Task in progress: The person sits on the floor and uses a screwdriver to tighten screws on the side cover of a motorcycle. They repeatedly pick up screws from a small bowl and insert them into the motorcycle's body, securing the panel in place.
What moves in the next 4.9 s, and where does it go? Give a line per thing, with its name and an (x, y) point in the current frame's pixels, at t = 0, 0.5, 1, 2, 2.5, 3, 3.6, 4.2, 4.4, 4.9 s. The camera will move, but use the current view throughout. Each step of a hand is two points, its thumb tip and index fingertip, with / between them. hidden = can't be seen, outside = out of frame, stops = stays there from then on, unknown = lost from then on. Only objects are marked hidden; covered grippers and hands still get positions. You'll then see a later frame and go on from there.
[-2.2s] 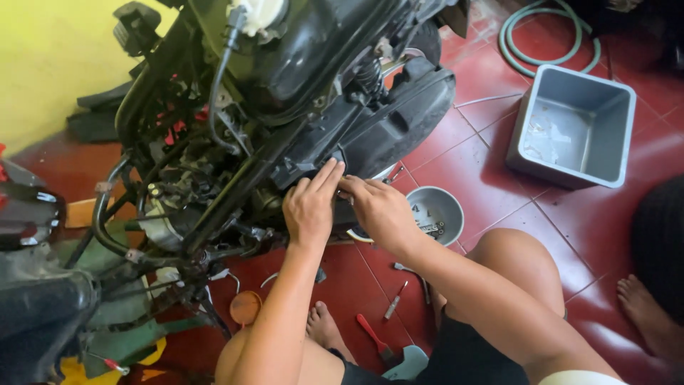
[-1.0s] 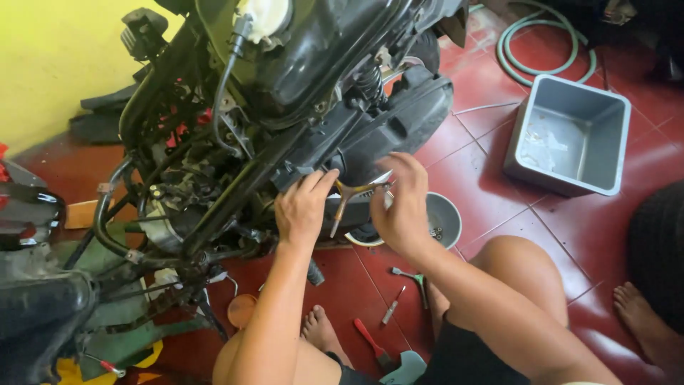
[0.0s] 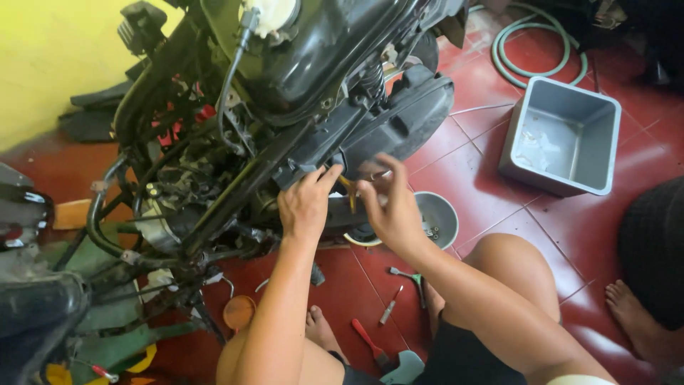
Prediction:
yellow Y-shaped socket wrench: (352, 188) (344, 190) (346, 195) (349, 200) (343, 192) (334, 212) (338, 203) (345, 192) (415, 204) (392, 225)
black plastic side cover: (340, 214) (340, 214) (340, 214) (340, 214) (340, 214) (340, 214) (340, 214) (340, 214) (340, 214) (323, 215)
left hand: (328, 176)/(341, 167) (331, 176)/(338, 169) (323, 174)/(335, 167) (327, 184)/(341, 169) (318, 176)/(334, 177) (322, 178)/(337, 174) (318, 179)/(336, 170) (326, 186)/(331, 163) (343, 214)/(336, 185) (273, 241)/(271, 255)
right hand: (361, 183)/(379, 155) (353, 200)/(341, 191) (350, 203)/(341, 186) (341, 189)/(342, 185) (356, 218)/(338, 208) (340, 207)/(331, 192) (337, 204)/(332, 185) (342, 198)/(338, 183) (410, 192)/(408, 193) (381, 229)/(382, 215)

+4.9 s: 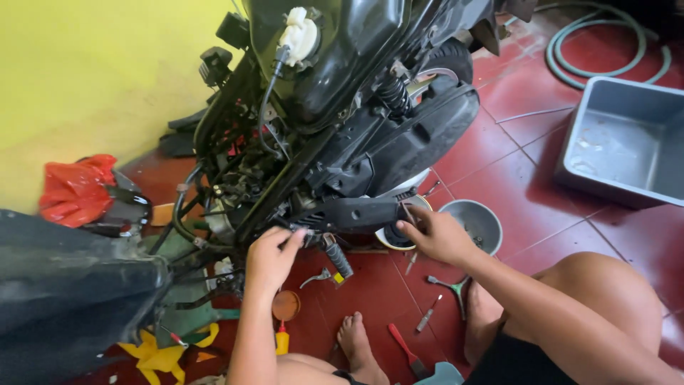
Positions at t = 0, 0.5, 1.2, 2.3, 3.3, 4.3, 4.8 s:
yellow Y-shaped socket wrench: (411, 222) (398, 208) (385, 185) hidden (356, 190) (358, 187) (368, 188)
black plastic side cover: (351, 214) (344, 212) (338, 196) (329, 195) (329, 195) (327, 194) (332, 189)
left hand: (303, 232)/(301, 245) (308, 247)/(275, 237) (309, 249)/(281, 230) (305, 248)/(281, 228) (308, 243)/(284, 228) (305, 254)/(292, 241) (363, 241)/(353, 240)
right hand: (399, 225)/(403, 214) (387, 213)/(402, 219) (374, 190)/(383, 189) (359, 193)/(359, 169) (359, 199)/(352, 170) (363, 203)/(357, 157) (367, 202)/(367, 163)

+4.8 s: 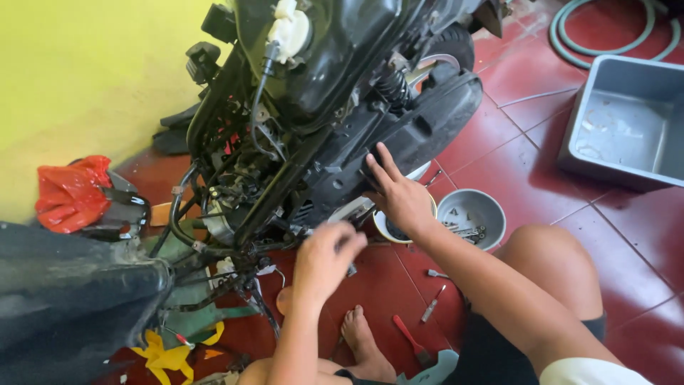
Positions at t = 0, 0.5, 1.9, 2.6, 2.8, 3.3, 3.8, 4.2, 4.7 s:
yellow Y-shaped socket wrench: (371, 182) (384, 219) hidden (473, 217) (474, 212) (474, 202) (471, 204) (467, 207) (460, 211)
black plastic side cover: (333, 184) (346, 174) (338, 182) (342, 183) (340, 185) (338, 188) (334, 190) (345, 180) (354, 171)
small metal bolt: hidden hidden hidden hidden hidden hidden hidden (471, 200) (454, 180)
left hand: (368, 239)/(357, 238) (351, 200)/(337, 172) (349, 199)/(333, 169) (353, 199)/(334, 164) (350, 202)/(332, 166) (350, 205)/(328, 170) (346, 205)/(317, 194) (357, 193)/(329, 171) (362, 180)/(341, 156)
right hand: (370, 197)/(368, 157) (370, 189)/(364, 177) (470, 250)/(467, 256) (470, 222)/(471, 230) (467, 228)/(464, 227) (463, 203)/(466, 206) (458, 216)/(465, 220) (467, 205)/(471, 208) (449, 181)/(456, 183)

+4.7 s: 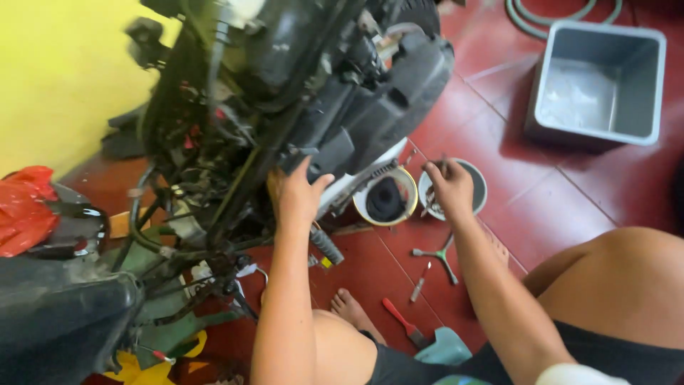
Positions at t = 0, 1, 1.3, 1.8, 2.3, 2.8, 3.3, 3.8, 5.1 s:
yellow Y-shaped socket wrench: (434, 195) hidden hidden hidden hidden hidden hidden (372, 211) (337, 207)
black plastic side cover: (324, 163) (295, 176) (294, 176) (296, 175) (295, 172) (299, 172) (298, 174) (313, 174) (312, 174)
small metal bolt: (425, 165) (316, 181) (312, 179) (314, 174) (315, 170) hidden hidden hidden hidden
left hand: (334, 171)/(308, 147) (313, 181)/(286, 175) (315, 182)/(287, 179) (313, 183)/(287, 175) (310, 175)/(286, 173) stops
right hand: (421, 166)/(427, 168) (319, 181)/(327, 182) (318, 179)/(323, 183) (318, 175)/(316, 170) (316, 175)/(324, 171) (318, 175)/(329, 169) (314, 177)/(336, 171) (349, 184)/(357, 193) (321, 226)/(338, 216)

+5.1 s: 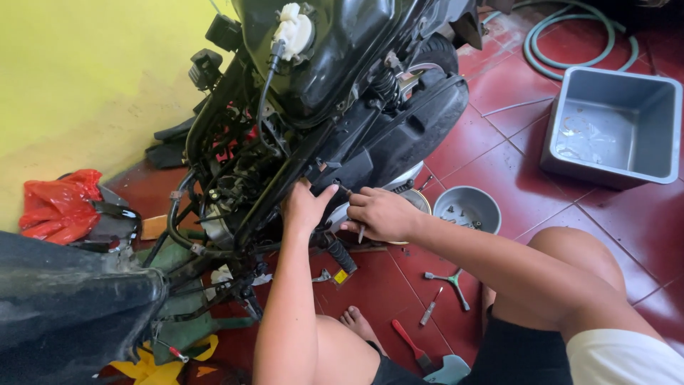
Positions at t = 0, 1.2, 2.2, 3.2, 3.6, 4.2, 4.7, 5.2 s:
yellow Y-shaped socket wrench: (358, 212) (352, 201) (357, 208) (351, 203) (356, 207) (353, 198) (357, 201) (356, 207)
left hand: (337, 178)/(317, 179) (338, 173)/(320, 174) (338, 192)/(341, 183) (338, 187)/(328, 170) (337, 189)/(328, 168) (335, 188)/(325, 170) (339, 192)/(345, 175) (343, 191)/(353, 179)
right hand: (343, 227)/(359, 220) (368, 176)/(356, 208) (359, 218)/(357, 206) (348, 215)/(343, 210) (358, 191)/(350, 186) (352, 200)/(354, 188) (361, 193)/(346, 203) (355, 222)/(350, 196)

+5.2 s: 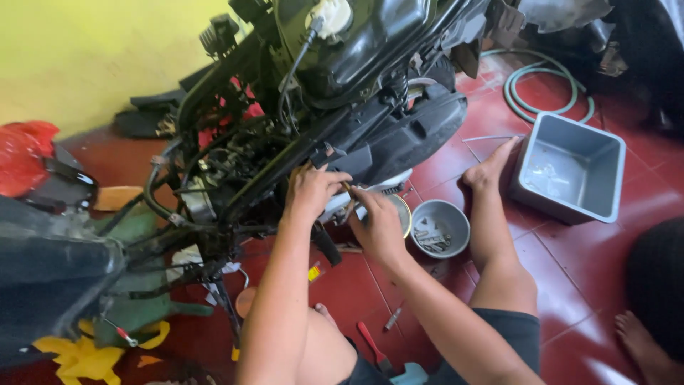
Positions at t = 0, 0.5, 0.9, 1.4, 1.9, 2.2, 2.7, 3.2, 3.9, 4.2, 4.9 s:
left hand: (342, 182)/(354, 172) (340, 188)/(350, 182) (340, 188)/(349, 181) (338, 184)/(349, 180) (339, 185)/(352, 173) (336, 182)/(328, 156) (340, 173)/(334, 166) (360, 209)/(352, 210) (359, 207)/(358, 186) (350, 202)/(350, 192) (319, 196)/(331, 184)
right hand: (350, 214)/(350, 188) (356, 191)/(344, 201) (354, 210)/(347, 196) (361, 196)/(406, 186) (364, 187)/(357, 192) (364, 185)/(356, 194) (350, 204)/(346, 197) (363, 199)/(386, 140) (360, 199)/(354, 190) (350, 199)/(371, 165) (354, 208)/(328, 197)

